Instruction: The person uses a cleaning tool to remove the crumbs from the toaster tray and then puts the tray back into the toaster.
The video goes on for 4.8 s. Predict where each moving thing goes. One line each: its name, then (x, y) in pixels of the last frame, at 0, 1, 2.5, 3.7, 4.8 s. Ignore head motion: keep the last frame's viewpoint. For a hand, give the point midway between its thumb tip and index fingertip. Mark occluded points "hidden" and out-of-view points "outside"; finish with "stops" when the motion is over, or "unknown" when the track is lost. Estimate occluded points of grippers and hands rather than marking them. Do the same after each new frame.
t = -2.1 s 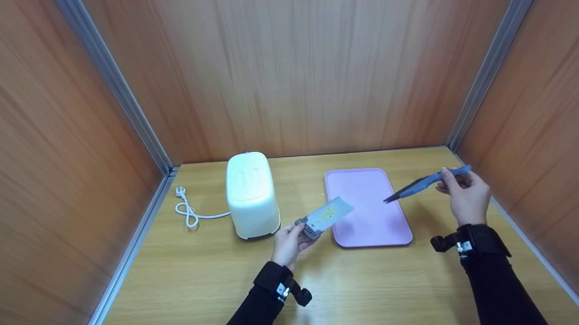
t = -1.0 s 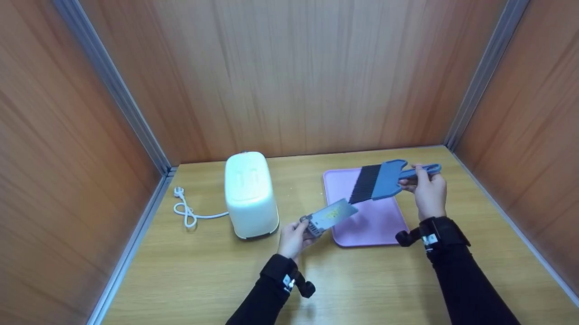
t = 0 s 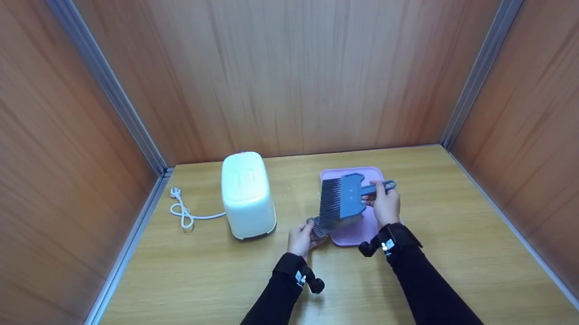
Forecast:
blue hand brush: (351, 196) (358, 201) (390, 200) (388, 190) (371, 201)
right hand: (372, 182) (377, 188) (412, 190) (411, 180) (391, 188)

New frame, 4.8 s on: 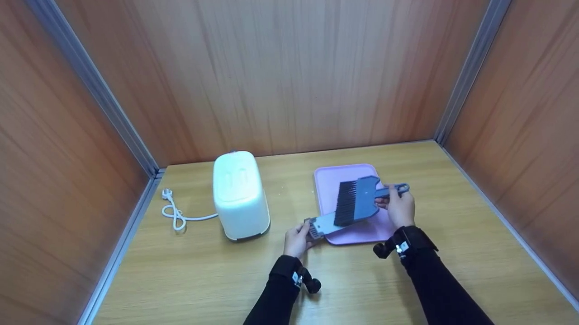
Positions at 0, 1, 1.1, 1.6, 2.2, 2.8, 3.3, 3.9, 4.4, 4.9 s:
metal crumb tray: (331, 223) (334, 222) (334, 222) (335, 221) (333, 223) (328, 230) (320, 227) (334, 223) stops
blue hand brush: (365, 199) (392, 198) (394, 198) (401, 198) (371, 191) (345, 204) (352, 206) (372, 203) (384, 201) (391, 201)
right hand: (385, 185) (413, 185) (414, 185) (423, 186) (393, 181) (365, 191) (371, 192) (391, 189) (402, 187) (411, 186)

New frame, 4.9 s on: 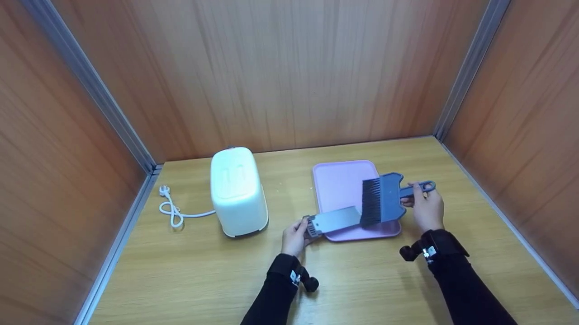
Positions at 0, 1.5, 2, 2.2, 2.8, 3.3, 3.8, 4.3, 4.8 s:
blue hand brush: (390, 198) (382, 188) (388, 193) (388, 193) (395, 188) (364, 193) (377, 194) (383, 193) (384, 193)
right hand: (410, 183) (401, 177) (404, 179) (405, 179) (413, 175) (385, 179) (393, 179) (396, 179) (398, 179)

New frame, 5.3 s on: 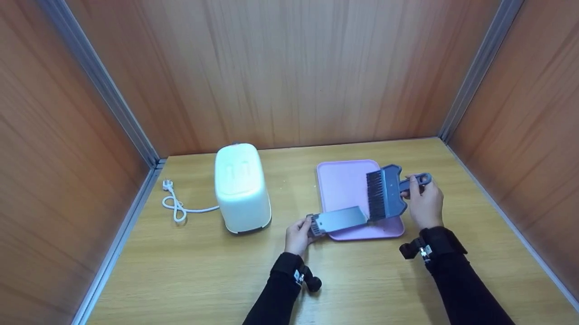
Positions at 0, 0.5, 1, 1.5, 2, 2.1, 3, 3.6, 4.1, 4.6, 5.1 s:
metal crumb tray: (339, 219) (339, 220) (339, 222) (331, 228) (335, 220) stops
blue hand brush: (392, 191) (389, 184) (363, 192) (351, 202) (372, 200) (377, 200) (394, 198) (398, 197) (399, 188) (387, 186) (390, 193)
right hand: (406, 177) (408, 171) (385, 180) (371, 189) (391, 187) (395, 187) (413, 185) (417, 184) (420, 177) (405, 177) (407, 182)

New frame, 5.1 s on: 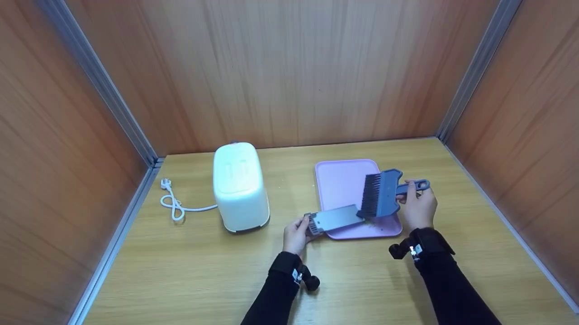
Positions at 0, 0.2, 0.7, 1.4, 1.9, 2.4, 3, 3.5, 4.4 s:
right hand: (405, 181) (408, 182) (408, 183) (411, 182) (410, 176) (395, 173) (393, 178) (391, 181) (392, 175)

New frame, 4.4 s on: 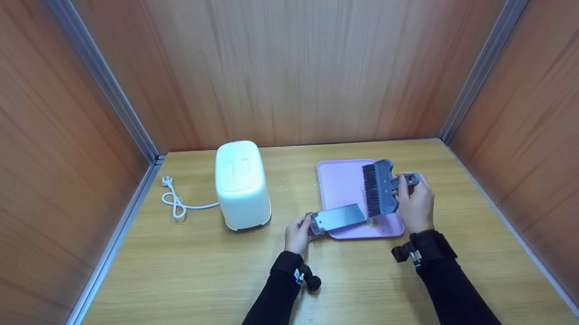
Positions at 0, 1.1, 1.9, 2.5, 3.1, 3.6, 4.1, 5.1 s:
blue hand brush: (385, 187) (381, 193) (385, 191) (358, 191) (384, 192) (381, 192) (379, 194) (396, 188)
right hand: (396, 176) (390, 181) (393, 179) (379, 179) (398, 179) (389, 180) (386, 182) (416, 176)

